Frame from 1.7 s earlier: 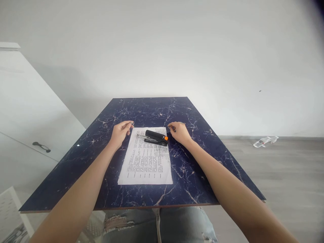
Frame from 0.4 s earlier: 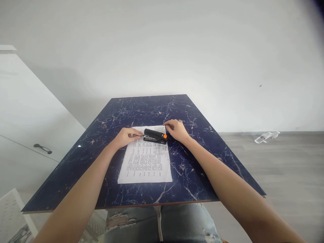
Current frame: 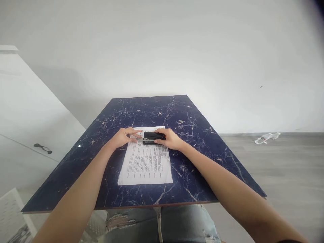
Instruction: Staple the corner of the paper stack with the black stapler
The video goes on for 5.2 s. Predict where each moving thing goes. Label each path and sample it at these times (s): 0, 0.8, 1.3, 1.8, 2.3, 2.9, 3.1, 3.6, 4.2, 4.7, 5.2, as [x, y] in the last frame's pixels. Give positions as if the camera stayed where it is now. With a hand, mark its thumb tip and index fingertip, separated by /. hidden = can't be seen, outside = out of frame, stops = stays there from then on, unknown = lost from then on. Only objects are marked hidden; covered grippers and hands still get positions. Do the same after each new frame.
black stapler with orange button: [154, 138] [163, 129] [173, 130] [168, 138] [167, 139] [164, 141] [165, 139] [165, 140] [169, 137] [173, 135] [156, 145]
stack of printed paper: [146, 155] [146, 155] [143, 149] [141, 144] [142, 142] [143, 142] [144, 144] [145, 144] [144, 143] [146, 147] [158, 152]
left hand: [138, 141]/[142, 131] [138, 129]/[136, 127] [135, 128]/[136, 126] [130, 125]/[132, 122] [130, 125]/[132, 122] [131, 125]/[132, 123] [131, 126]/[133, 124] [132, 126]/[133, 124] [133, 127]/[134, 124] [137, 133]/[127, 120] [131, 127]/[129, 126]
right hand: [154, 141]/[152, 136] [163, 133]/[163, 128] [175, 134]/[174, 130] [162, 140]/[166, 142] [163, 131]/[169, 141] [160, 135]/[165, 140] [160, 134]/[167, 142] [163, 132]/[167, 141] [167, 127]/[170, 139] [170, 139]/[175, 134] [154, 147]/[156, 145]

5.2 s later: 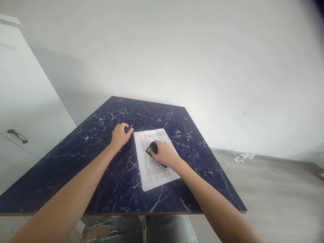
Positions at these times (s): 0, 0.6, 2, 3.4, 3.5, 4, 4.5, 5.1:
black stapler with orange button: [154, 151] [180, 163] [137, 153] [148, 143] [148, 143] [147, 144] [150, 138] [147, 136]
stack of printed paper: [155, 158] [180, 164] [138, 157] [144, 158] stops
left hand: [131, 129]/[129, 127] [125, 124]/[126, 127] [73, 115]/[75, 127] [134, 130]/[139, 136] [132, 128]/[140, 136] [130, 127]/[140, 136] [137, 123]/[142, 130] [140, 132]/[142, 133]
right hand: [153, 153]/[155, 151] [168, 137]/[173, 129] [134, 142]/[134, 135] [161, 141]/[155, 140] [160, 144]/[154, 141] [156, 141]/[154, 136] [154, 142]/[151, 138] [155, 141]/[149, 142]

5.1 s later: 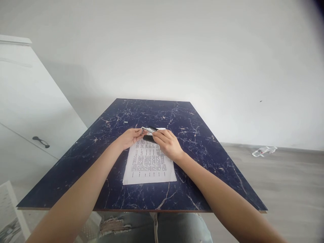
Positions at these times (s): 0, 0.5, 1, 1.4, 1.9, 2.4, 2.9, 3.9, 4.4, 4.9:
black stapler with orange button: [151, 134] [154, 142] [156, 145] [156, 145] [156, 145] [153, 143] [155, 142] [156, 141] [156, 148] [168, 132]
left hand: [144, 131]/[146, 131] [141, 124]/[144, 120] [155, 138]/[152, 135] [120, 126]/[121, 124] [126, 128]/[129, 127] [141, 133]/[141, 132] [147, 143]/[148, 142] [143, 144]/[147, 142] [148, 156]/[155, 134] [143, 130]/[138, 125]
right hand: [159, 138]/[153, 140] [154, 149]/[162, 144] [157, 138]/[153, 138] [185, 129]/[185, 130] [191, 124]/[188, 126] [153, 151]/[155, 143] [158, 145]/[159, 141] [157, 144]/[158, 141] [157, 151]/[153, 145] [170, 135]/[169, 131]

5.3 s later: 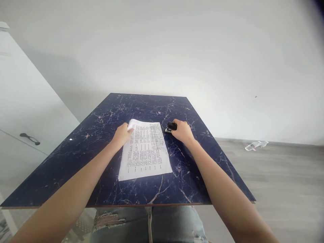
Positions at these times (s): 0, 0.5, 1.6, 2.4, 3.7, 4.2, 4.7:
black stapler with orange button: [172, 128] [168, 133] [163, 136] [163, 134] [170, 134] [149, 144] [179, 157]
stack of printed paper: [145, 148] [139, 136] [140, 138] [139, 137] [140, 139] [144, 143] [173, 151]
left hand: [133, 129]/[130, 129] [125, 119]/[124, 117] [130, 128]/[133, 122] [130, 128]/[132, 121] [129, 130]/[124, 116] [133, 131]/[132, 122] [129, 124]/[129, 122]
right hand: [175, 132]/[173, 128] [171, 137]/[166, 134] [157, 130]/[165, 138] [159, 131]/[164, 139] [168, 137]/[172, 133] [144, 147]/[150, 147] [176, 161]/[181, 158]

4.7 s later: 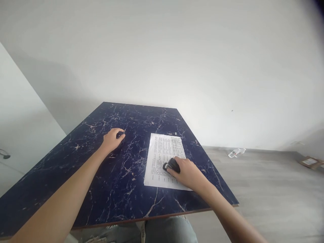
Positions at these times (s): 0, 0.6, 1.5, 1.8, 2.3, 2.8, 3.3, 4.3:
black stapler with orange button: [172, 167] [177, 173] [121, 168] [136, 172] [159, 171] [151, 159] [145, 148] [141, 139]
stack of printed paper: [167, 161] [165, 162] [110, 163] [124, 164] [146, 162] stops
left hand: [124, 135]/[124, 133] [115, 130]/[118, 130] [82, 131]/[81, 130] [89, 129]/[90, 129] [132, 142]/[136, 141] [135, 148]/[139, 145] [128, 134]/[135, 137] [125, 127]/[134, 130]
right hand: [171, 171]/[175, 168] [156, 138]/[166, 131] [107, 139]/[108, 133] [119, 152]/[117, 143] [143, 147]/[141, 142] [155, 162]/[153, 159] [148, 145]/[143, 142] [151, 146]/[142, 143]

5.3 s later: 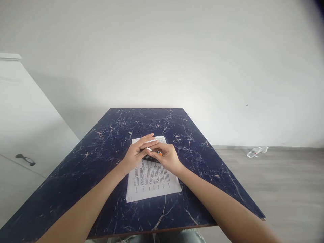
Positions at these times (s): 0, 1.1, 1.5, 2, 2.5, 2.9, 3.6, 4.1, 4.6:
black stapler with orange button: [151, 156] [151, 156] [151, 156] [148, 154] [148, 153] [148, 154] [150, 154] [150, 158] [176, 140]
left hand: [150, 150]/[154, 139] [125, 139]/[130, 137] [132, 141]/[133, 141] [138, 155]/[139, 152] [140, 155]/[139, 152] [139, 154]/[139, 152] [134, 157]/[140, 153] [142, 166]/[147, 151] [139, 146]/[131, 145]
right hand: [150, 153]/[148, 150] [172, 137]/[169, 138] [154, 148]/[153, 142] [149, 158]/[152, 156] [149, 158]/[152, 155] [149, 158]/[151, 155] [150, 157]/[151, 154] [148, 162]/[147, 157] [176, 141]/[176, 139]

